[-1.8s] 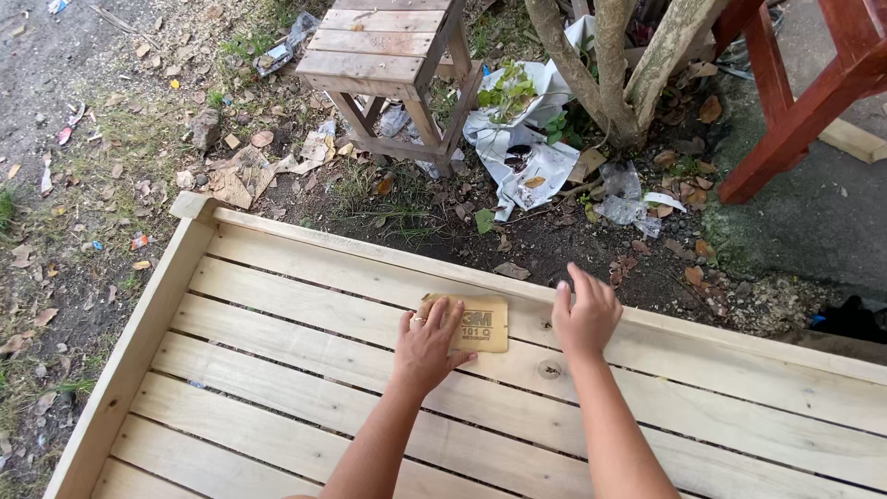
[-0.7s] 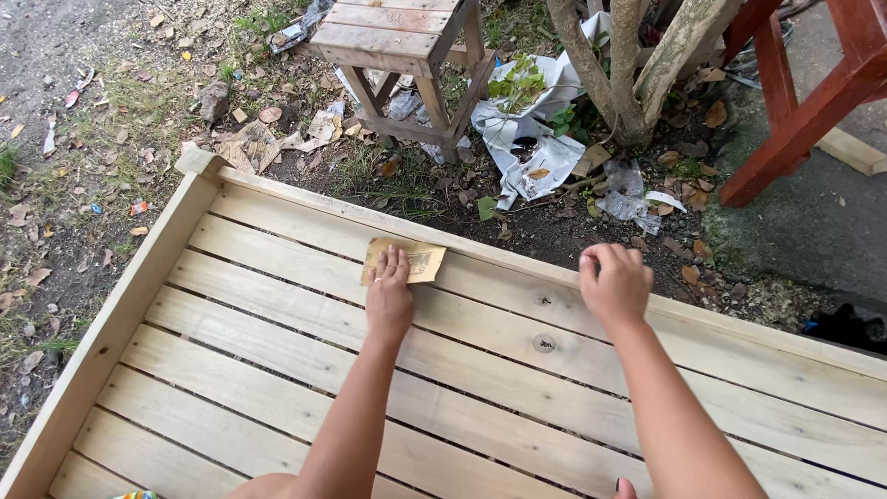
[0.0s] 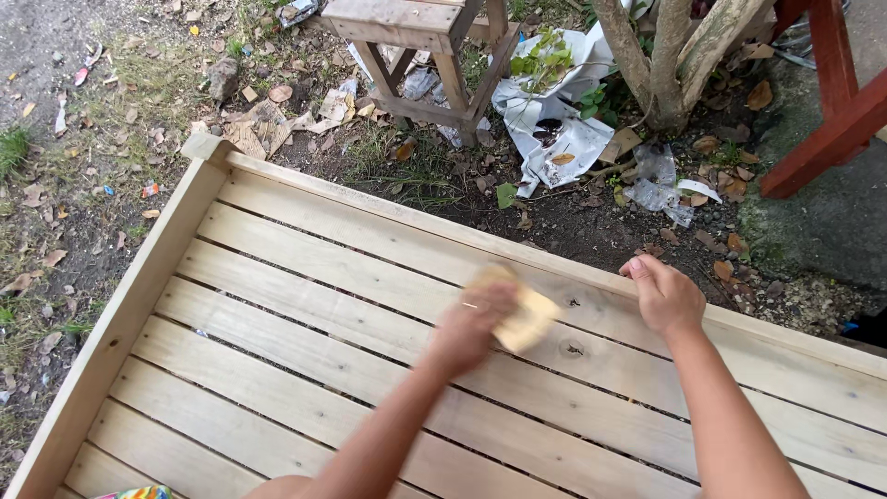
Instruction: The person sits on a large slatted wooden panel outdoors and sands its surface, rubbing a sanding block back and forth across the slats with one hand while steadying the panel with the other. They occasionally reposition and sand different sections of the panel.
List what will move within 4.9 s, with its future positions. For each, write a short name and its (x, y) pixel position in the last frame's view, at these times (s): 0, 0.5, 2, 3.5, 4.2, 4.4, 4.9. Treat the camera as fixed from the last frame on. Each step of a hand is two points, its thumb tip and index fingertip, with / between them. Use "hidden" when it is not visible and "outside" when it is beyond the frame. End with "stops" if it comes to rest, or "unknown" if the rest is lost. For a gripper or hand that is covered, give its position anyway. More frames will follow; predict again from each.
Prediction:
tan sandpaper sheet: (511, 309) (611, 336) (490, 288) (406, 264) (442, 286) (418, 279) (412, 279)
left hand: (485, 321)/(506, 295) (580, 363)/(604, 325) (484, 317)/(497, 281) (407, 294)/(386, 261) (406, 298)/(385, 261) (396, 297)/(385, 261) (392, 295)/(369, 265)
right hand: (633, 260)/(625, 269) (625, 251)/(613, 260) (612, 250)/(618, 257) (440, 270)/(414, 257) (465, 283)/(438, 271) (454, 281)/(426, 267) (445, 280)/(421, 266)

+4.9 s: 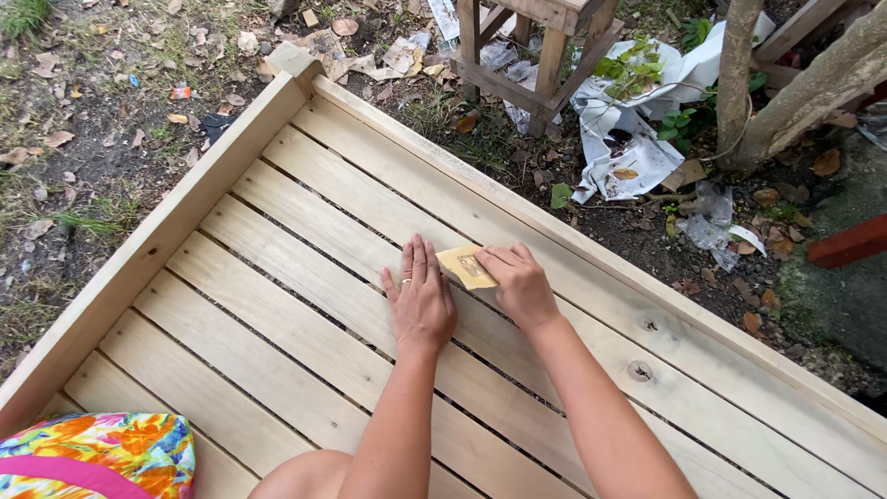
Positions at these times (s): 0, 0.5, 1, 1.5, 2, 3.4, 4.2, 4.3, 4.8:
tan sandpaper sheet: (470, 266) (538, 311) (580, 337) (584, 362) (463, 254) (535, 368) (420, 265) (449, 289) (447, 274)
left hand: (442, 277)/(425, 240) (443, 277)/(426, 241) (443, 278)/(425, 242) (443, 278)/(427, 241) (358, 268)/(331, 236) (315, 264)/(278, 239) (319, 275)/(277, 249) stops
right hand: (503, 275)/(484, 255) (557, 320)/(543, 292) (581, 342)/(575, 314) (585, 368)/(576, 338) (432, 294)/(431, 255) (510, 409)/(494, 365) (401, 309)/(387, 273) (427, 334)/(415, 292) (415, 308)/(429, 262)

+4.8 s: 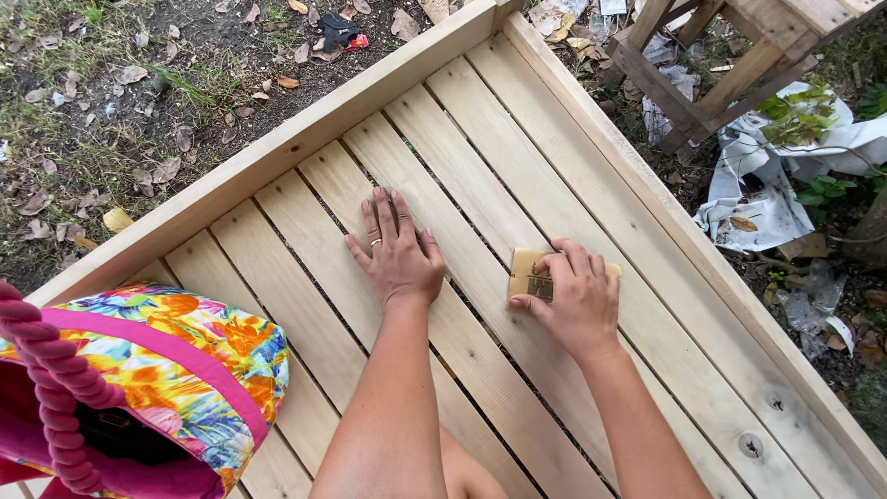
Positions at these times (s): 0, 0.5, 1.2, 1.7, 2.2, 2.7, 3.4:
tan sandpaper sheet: (561, 281) (576, 293) (556, 268) (541, 253) (553, 262) (530, 261) (527, 260)
right hand: (514, 303)/(544, 262) (519, 289)/(551, 265) (506, 260)/(530, 264) (491, 240)/(512, 245) (516, 247)/(539, 245) (496, 247)/(510, 247) (493, 244)/(501, 241)

